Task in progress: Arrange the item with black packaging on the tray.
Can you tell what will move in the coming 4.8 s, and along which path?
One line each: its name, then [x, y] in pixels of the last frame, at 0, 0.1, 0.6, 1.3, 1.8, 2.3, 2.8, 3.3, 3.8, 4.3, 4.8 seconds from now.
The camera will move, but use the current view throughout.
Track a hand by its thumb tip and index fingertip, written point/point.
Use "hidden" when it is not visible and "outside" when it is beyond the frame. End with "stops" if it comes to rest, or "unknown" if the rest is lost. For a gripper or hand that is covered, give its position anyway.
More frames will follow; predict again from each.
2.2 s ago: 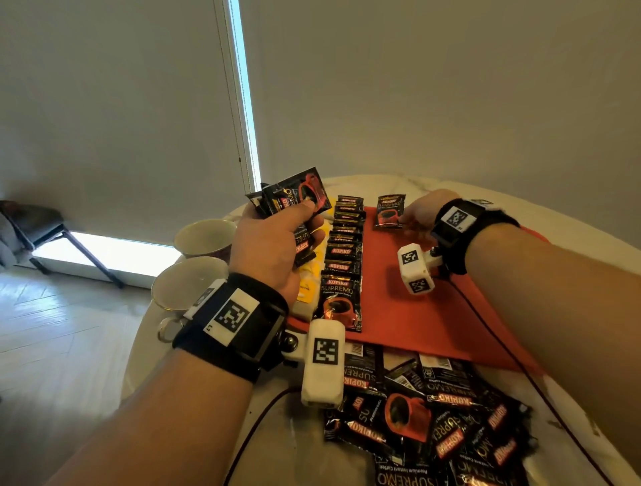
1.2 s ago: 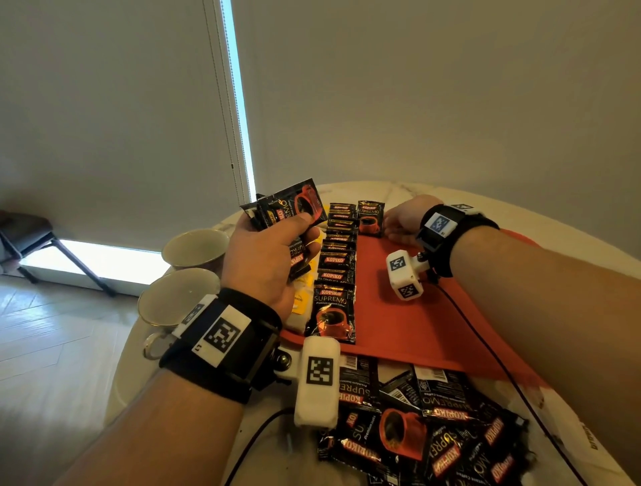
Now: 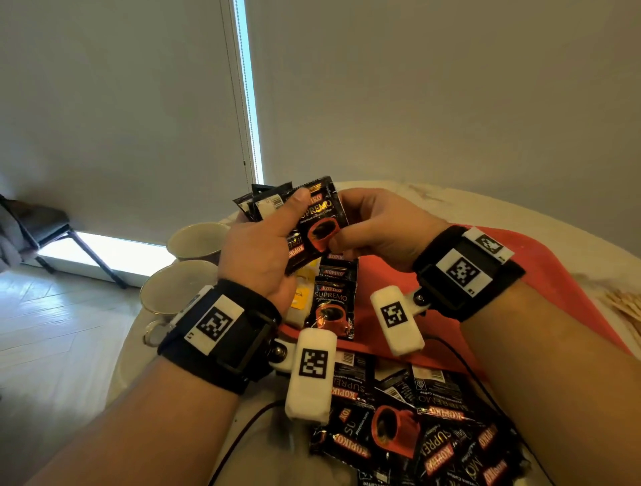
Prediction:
bunch of black coffee sachets: [275, 203] [279, 207] [281, 214] [278, 211] [279, 210] [281, 212] [283, 210] [288, 211] [302, 232] [290, 218] [282, 216]
black coffee sachet: [320, 213] [322, 208] [329, 205] [378, 219] [370, 220] [370, 222] [370, 214] stops
black coffee sachet: hidden hidden hidden hidden hidden hidden hidden hidden [342, 206] [331, 213] [324, 208]
left hand: [311, 186]/[300, 198] [317, 196]/[305, 200] [319, 224]/[304, 211] [313, 214]/[296, 209] [314, 214]/[298, 208] [315, 215]/[301, 211] [313, 216]/[303, 212] [314, 208]/[306, 206] [303, 186]/[318, 207] [328, 231]/[311, 213] [325, 224]/[306, 213]
right hand: [332, 246]/[319, 222] [329, 235]/[319, 214] [336, 204]/[329, 204] [396, 232]/[396, 231] [391, 227]/[390, 224] [391, 231]/[392, 231] [391, 228]/[392, 229] [324, 212]/[326, 215] [351, 206]/[355, 191] [338, 209]/[335, 195] [336, 203]/[331, 202]

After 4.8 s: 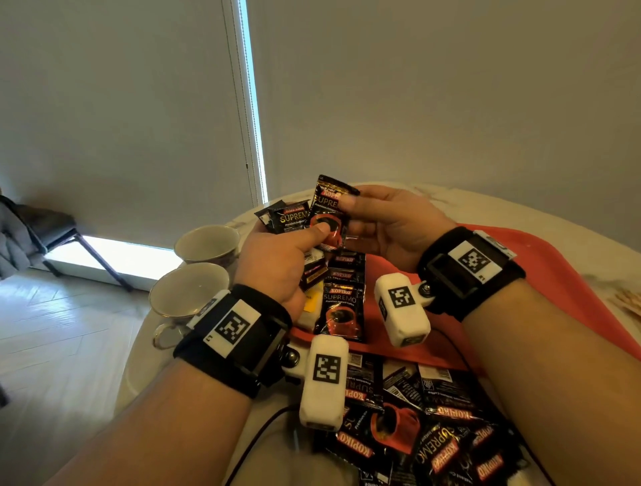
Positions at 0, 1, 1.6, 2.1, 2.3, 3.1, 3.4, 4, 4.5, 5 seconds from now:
bunch of black coffee sachets: [288, 218] [288, 219] [308, 240] [309, 257] [298, 237] [289, 212] [288, 214] [295, 244] [297, 245] [308, 243]
black coffee sachet: [330, 210] [380, 230] [378, 225] stops
black coffee sachet: hidden hidden hidden [316, 206] [334, 204] [336, 204] [336, 207] [391, 226] [383, 238] [379, 233]
left hand: [331, 226]/[312, 215] [316, 225]/[300, 210] [307, 217]/[315, 218] [298, 180]/[320, 205] [314, 203]/[314, 204] [329, 232]/[321, 214] [329, 229]/[320, 215] [306, 221]/[307, 209] [306, 223]/[305, 209] [298, 216]/[313, 209]
right hand: [342, 204]/[337, 204] [396, 237]/[402, 238] [396, 210]/[400, 216] [301, 233]/[336, 225] [335, 233]/[322, 199] [345, 201]/[346, 197] [357, 177]/[339, 195] [408, 230]/[405, 228] [398, 241]/[400, 243] [383, 208]/[391, 211]

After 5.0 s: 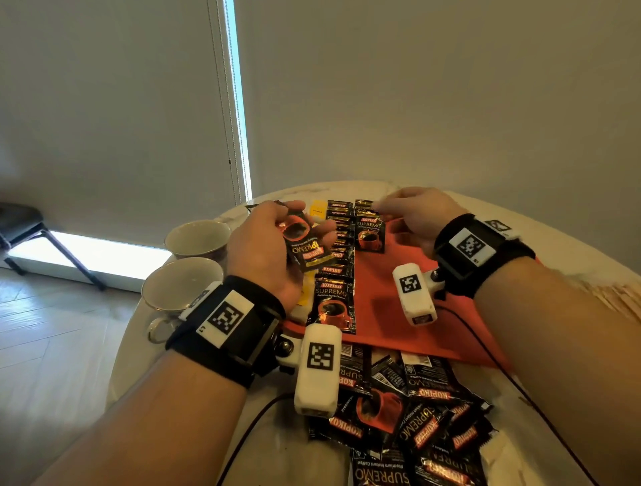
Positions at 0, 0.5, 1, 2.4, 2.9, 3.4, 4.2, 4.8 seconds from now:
bunch of black coffee sachets: [301, 238] [275, 211] [295, 222] [297, 232] [308, 218] [310, 211] [297, 218] [291, 223]
black coffee sachet: hidden [329, 206] [362, 215] [370, 244] stops
black coffee sachet: hidden hidden hidden hidden hidden [323, 203] [348, 198] [333, 196]
left hand: [291, 212]/[306, 206] [303, 208]/[298, 202] [333, 237]/[325, 213] [302, 218]/[304, 204] [310, 210]/[305, 201] [319, 206]/[303, 194] [314, 209]/[312, 200] [315, 221]/[304, 203]
right hand: [372, 206]/[379, 209] [337, 204]/[341, 202] [354, 183]/[351, 195] [381, 246]/[387, 247] [355, 195]/[362, 212] [342, 215]/[339, 209] [352, 194]/[359, 176] [346, 190]/[345, 185]

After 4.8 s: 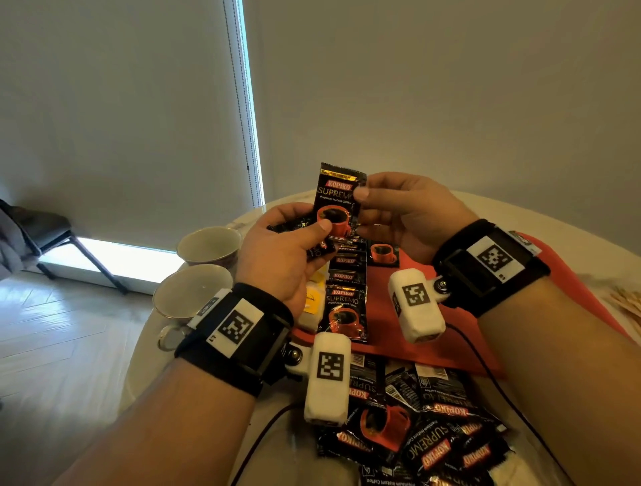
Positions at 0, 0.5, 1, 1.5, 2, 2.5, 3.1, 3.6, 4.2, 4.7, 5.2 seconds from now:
black coffee sachet: [338, 202] [393, 249] [380, 257] [383, 254] [383, 254] [383, 254] [383, 254] [383, 254] [383, 254] hidden hidden
black coffee sachet: hidden hidden hidden hidden [326, 212] [342, 225] [369, 227] [383, 264] stops
left hand: [324, 226]/[313, 208] [316, 235]/[302, 204] [317, 236]/[303, 206] [321, 230]/[306, 208] [290, 189]/[310, 202] [330, 242]/[335, 211] [323, 218]/[316, 199] [317, 217]/[310, 204] [319, 220]/[315, 210] [363, 252]/[361, 245] outside/[379, 400]
right hand: [356, 195]/[354, 189] [411, 247]/[416, 243] [397, 254]/[401, 252] [373, 202]/[380, 209] [354, 209]/[352, 199] [359, 204]/[362, 186] [386, 224]/[384, 207] [400, 257]/[400, 244] [395, 232]/[403, 233] [378, 269]/[380, 258] outside/[389, 396]

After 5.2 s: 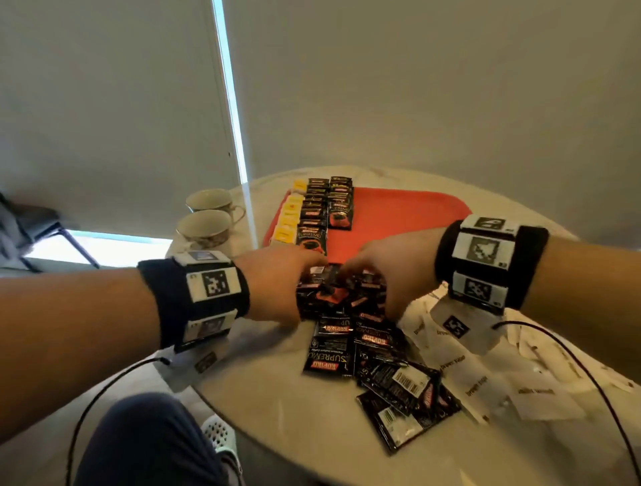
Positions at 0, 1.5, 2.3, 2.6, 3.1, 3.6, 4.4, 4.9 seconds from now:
bunch of black coffee sachets: [340, 292] [311, 245] [327, 192] [333, 180] [329, 178] [332, 188] [321, 190] [316, 187]
left hand: [307, 323]/[330, 280] [278, 269]/[284, 232] [328, 215]/[329, 157] [336, 190]/[336, 154] [332, 185]/[339, 175] [323, 166]/[341, 172] [325, 165]/[333, 173] [329, 187]/[326, 171]
right hand: [385, 320]/[338, 282] [323, 247]/[309, 242] [332, 201]/[315, 186] [339, 182]/[343, 184] [330, 211]/[339, 142] [326, 199]/[341, 154] [345, 178]/[342, 164] [360, 158]/[358, 164]

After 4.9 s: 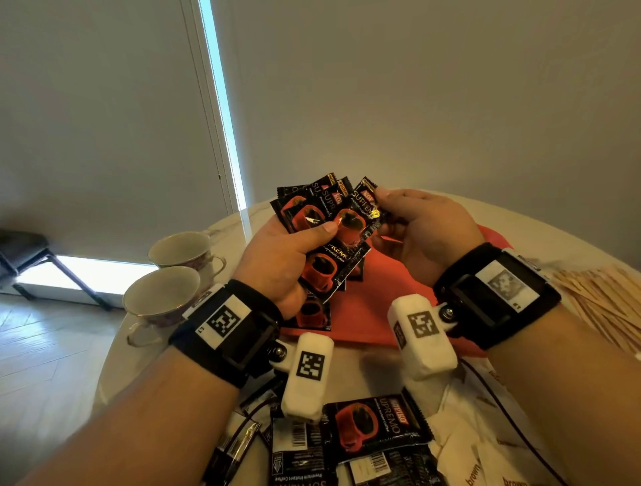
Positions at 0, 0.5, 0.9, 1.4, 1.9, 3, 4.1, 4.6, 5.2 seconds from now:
bunch of black coffee sachets: [316, 228] [293, 213] [279, 209] [280, 211] [299, 212] [296, 211] [279, 207] [302, 214] [305, 209]
black coffee sachet: [358, 213] [374, 194] [353, 265] [342, 267] [334, 273] [334, 273] [334, 273] hidden hidden
black coffee sachet: hidden hidden hidden hidden hidden [334, 215] [345, 282] stops
black coffee sachet: hidden hidden hidden hidden hidden hidden hidden [324, 203] [337, 216]
left hand: [333, 232]/[328, 210] [307, 219]/[298, 207] [290, 214]/[281, 206] [293, 217]/[282, 208] [309, 220]/[305, 207] [315, 230]/[312, 212] [292, 223]/[291, 214] [318, 232]/[320, 218] [317, 217]/[319, 212]
right hand: [373, 194]/[372, 201] [381, 205]/[388, 203] [374, 269]/[372, 265] [363, 267]/[365, 269] [323, 251]/[335, 254] [356, 201]/[349, 211] [360, 277]/[365, 276] [341, 207]/[347, 215] [347, 215]/[354, 213]

